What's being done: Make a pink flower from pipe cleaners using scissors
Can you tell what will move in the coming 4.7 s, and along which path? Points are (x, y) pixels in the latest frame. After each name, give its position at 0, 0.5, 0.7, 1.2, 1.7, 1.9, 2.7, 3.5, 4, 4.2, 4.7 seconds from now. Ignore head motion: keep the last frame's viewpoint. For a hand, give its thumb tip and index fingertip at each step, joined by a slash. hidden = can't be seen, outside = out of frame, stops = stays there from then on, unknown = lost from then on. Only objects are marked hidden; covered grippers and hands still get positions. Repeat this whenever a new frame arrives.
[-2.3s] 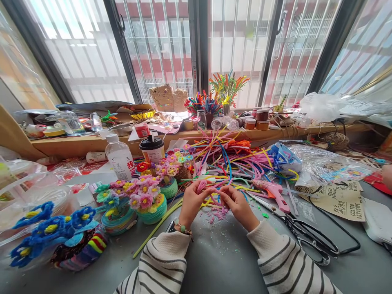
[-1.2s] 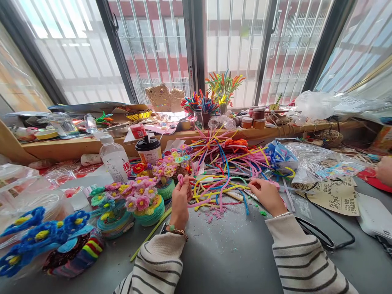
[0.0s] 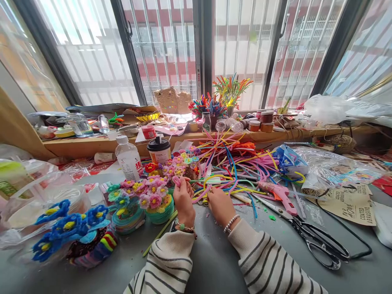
folded pink pipe cleaner: (179, 182) (179, 182) (179, 183) (177, 183) (197, 183) (204, 185) (190, 183) (211, 204) (214, 214) stops
left hand: (185, 177)/(189, 182) (186, 177)/(190, 183) (186, 177)/(189, 183) (184, 177)/(189, 181) (203, 178)/(209, 186) (213, 183)/(217, 192) (199, 179)/(199, 187) (209, 180)/(212, 187) (218, 185)/(219, 194) (220, 187)/(220, 197) (221, 187)/(221, 192)
right hand: (210, 198)/(208, 200) (205, 202)/(202, 200) (206, 206)/(201, 198) (202, 204)/(206, 210) (216, 189)/(215, 194) (214, 195)/(216, 198) (216, 187)/(211, 181) (215, 185)/(214, 190) (217, 184)/(213, 190) (218, 187)/(211, 192) (222, 183)/(219, 182)

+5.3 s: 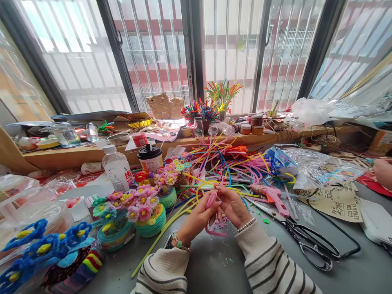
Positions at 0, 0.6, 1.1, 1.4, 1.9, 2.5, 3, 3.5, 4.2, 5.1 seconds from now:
folded pink pipe cleaner: (211, 204) (204, 213) (204, 212) (203, 199) (195, 195) stops
left hand: (220, 202)/(223, 194) (211, 193)/(213, 198) (210, 192)/(213, 192) (212, 193)/(210, 199) (204, 190)/(205, 197) (205, 191)/(204, 196) (205, 191)/(203, 197) (204, 191)/(204, 198) (205, 192)/(203, 200) (206, 192)/(205, 200)
right hand: (219, 188)/(217, 185) (225, 183)/(223, 190) (211, 194)/(209, 196) (220, 186)/(218, 188) (205, 214)/(213, 218) (205, 214)/(216, 223) (206, 212)/(217, 227) (206, 212)/(217, 228) (207, 214)/(218, 228) (209, 210)/(214, 230)

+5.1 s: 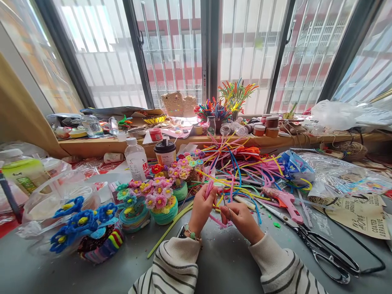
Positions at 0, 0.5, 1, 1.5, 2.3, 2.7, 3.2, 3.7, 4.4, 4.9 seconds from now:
folded pink pipe cleaner: (209, 192) (210, 193) (211, 192) (212, 193) (202, 187) (200, 186) (198, 195) (206, 188) (210, 189) (209, 190)
left hand: (218, 188)/(217, 196) (220, 189)/(218, 197) (220, 188)/(218, 195) (222, 190)/(219, 197) (207, 181)/(207, 194) (204, 180)/(203, 194) (201, 180)/(202, 188) (212, 184)/(210, 188) (216, 188)/(216, 185) (215, 188)/(216, 189)
right hand: (220, 205)/(224, 225) (227, 207)/(223, 224) (224, 204)/(223, 223) (228, 207)/(222, 220) (219, 206)/(228, 219) (219, 200)/(221, 207) (213, 194)/(211, 193) (228, 190)/(221, 190) (227, 194)/(221, 189) (215, 204)/(215, 192)

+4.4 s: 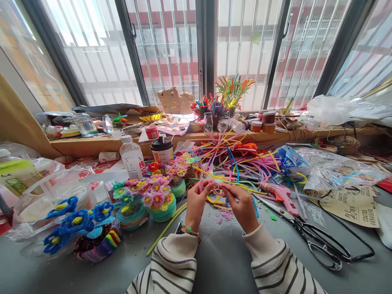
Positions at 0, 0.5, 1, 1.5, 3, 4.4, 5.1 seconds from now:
folded pink pipe cleaner: (207, 185) (206, 187) (211, 188) (219, 187) (224, 192) (207, 182) (218, 191)
left hand: (214, 184)/(214, 182) (213, 184)/(213, 185) (212, 184)/(212, 187) (219, 185)/(219, 191) (228, 196)/(225, 194) (216, 187)/(210, 183) (226, 194)/(218, 186)
right hand: (225, 189)/(218, 185) (213, 200)/(213, 189) (219, 192)/(216, 194) (230, 184)/(227, 183) (225, 189)/(223, 184) (217, 202)/(209, 198) (226, 190)/(223, 190)

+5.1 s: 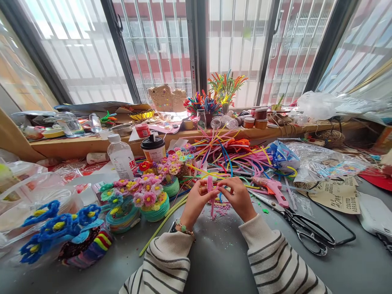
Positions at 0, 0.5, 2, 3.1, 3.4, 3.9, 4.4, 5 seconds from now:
folded pink pipe cleaner: (211, 188) (210, 188) (217, 191) (214, 188) (214, 187) (215, 190) (206, 184) (199, 183)
left hand: (219, 191)/(211, 183) (218, 189)/(211, 183) (222, 196)/(217, 191) (215, 188)/(215, 187) (218, 190)/(218, 191) (222, 194)/(223, 200) (215, 186)/(216, 184) (209, 183)/(207, 181)
right hand: (219, 187)/(216, 187) (221, 184)/(220, 186) (226, 180)/(227, 180) (219, 186)/(219, 186) (219, 185)/(219, 184) (217, 189)/(212, 186) (230, 175)/(228, 173) (229, 169)/(226, 169)

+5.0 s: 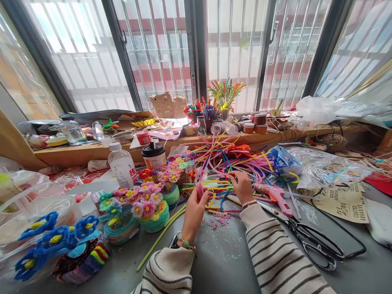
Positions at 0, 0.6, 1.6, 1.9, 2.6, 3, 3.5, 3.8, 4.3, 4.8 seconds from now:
folded pink pipe cleaner: (200, 190) (189, 189) (182, 189) (182, 188) (182, 189) (195, 188) (213, 195) (213, 195) (221, 202) (223, 200)
thin pink pipe cleaner strip: (232, 178) (222, 198) (217, 200) (216, 195) (218, 191) (224, 197) (228, 193) (229, 194) (231, 198) (235, 194)
left hand: (210, 190)/(208, 189) (203, 187)/(197, 184) (196, 186)/(189, 186) (196, 185)/(189, 185) (197, 186)/(190, 187) (208, 190)/(202, 186) (220, 196)/(221, 198) (220, 197)/(222, 199) (229, 206)/(231, 213) (212, 199)/(215, 196)
right hand: (230, 175)/(227, 176) (233, 198)/(230, 201) (228, 206)/(230, 213) (229, 201)/(229, 206) (241, 191)/(239, 198) (221, 207)/(219, 207) (232, 193)/(230, 193) (233, 193)/(231, 192) (230, 196)/(229, 196) (236, 193)/(234, 193)

